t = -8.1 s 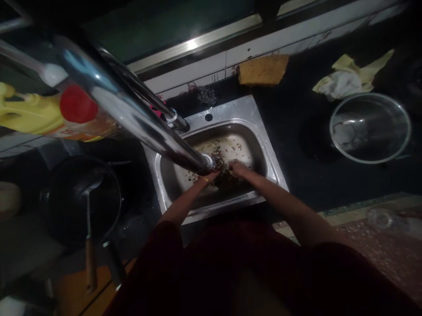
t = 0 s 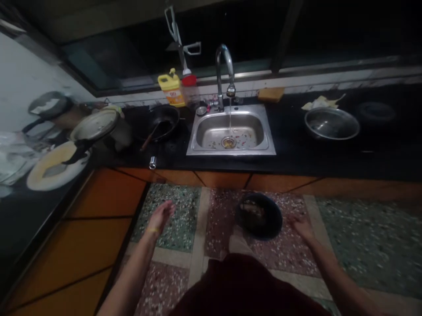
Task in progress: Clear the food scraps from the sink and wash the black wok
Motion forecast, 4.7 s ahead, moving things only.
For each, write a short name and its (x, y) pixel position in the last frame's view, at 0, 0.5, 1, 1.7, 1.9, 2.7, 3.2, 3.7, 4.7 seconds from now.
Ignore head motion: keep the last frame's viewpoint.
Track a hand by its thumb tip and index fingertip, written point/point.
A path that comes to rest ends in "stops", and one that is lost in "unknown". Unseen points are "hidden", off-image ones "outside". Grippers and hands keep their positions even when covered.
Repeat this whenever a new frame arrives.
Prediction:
chrome gooseneck faucet: (226, 60) (226, 60) (226, 60) (232, 65) (233, 63) (218, 70) stops
left hand: (170, 205)/(170, 203) (212, 132)/(213, 132) (233, 96)/(240, 95) (243, 90)/(241, 88) (245, 87)/(244, 85) (246, 131)/(246, 130) (231, 150)/(235, 149) (225, 143)/(222, 144) (230, 142)/(228, 138)
right hand: (289, 217)/(289, 217) (264, 145)/(265, 148) (263, 142)/(265, 148) (272, 150)/(273, 155) (274, 153)/(274, 157) (292, 162)/(299, 161) (292, 162)/(300, 162) stops

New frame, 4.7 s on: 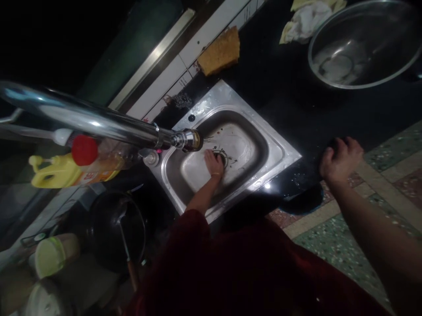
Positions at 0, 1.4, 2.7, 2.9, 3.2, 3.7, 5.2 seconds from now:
metal drain strainer cup: (220, 158) (220, 158) (220, 158) (220, 158) (220, 158) (218, 161) (272, 169)
left hand: (217, 157)/(210, 152) (236, 174)/(241, 167) (224, 188)/(231, 183) (221, 174)/(225, 165) (225, 183)/(231, 177) (217, 173)/(219, 169) (249, 176)/(248, 165)
right hand: (325, 151)/(333, 138) (327, 151)/(335, 139) (326, 150)/(335, 138) (327, 150)/(336, 139) (328, 150)/(336, 138) (328, 149)/(336, 138) (281, 159)/(272, 159)

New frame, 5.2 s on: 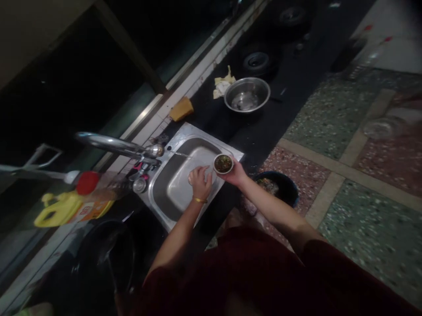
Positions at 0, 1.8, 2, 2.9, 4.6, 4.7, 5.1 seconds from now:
metal drain strainer cup: (224, 164) (280, 185) (289, 180) (198, 156) (186, 186) (182, 190) (170, 209)
orange sponge cloth: (181, 110) (181, 110) (181, 110) (181, 110) hidden (166, 163) (182, 172)
left hand: (211, 173)/(210, 167) (232, 176)/(230, 158) (233, 174)/(223, 160) (183, 147)/(186, 148) (188, 186)/(188, 184) (185, 191)/(186, 189) (170, 214)/(175, 215)
right hand: (228, 157)/(221, 158) (284, 182)/(275, 185) (294, 172)/(284, 172) (199, 148)/(191, 152) unknown

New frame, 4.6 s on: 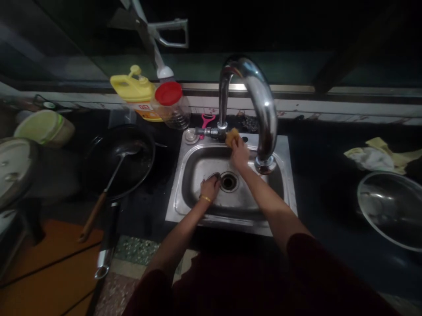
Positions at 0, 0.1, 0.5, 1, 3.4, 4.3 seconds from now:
metal drain strainer cup: (216, 178) (211, 178) (189, 182) (186, 181) stops
orange sponge cloth: hidden (227, 143) (223, 160) (244, 182) (260, 174) (201, 200)
left hand: (218, 182)/(219, 180) (213, 183)/(214, 181) (186, 187)/(188, 192) (183, 186)/(185, 188) (183, 182)/(183, 187) (180, 183)/(182, 189)

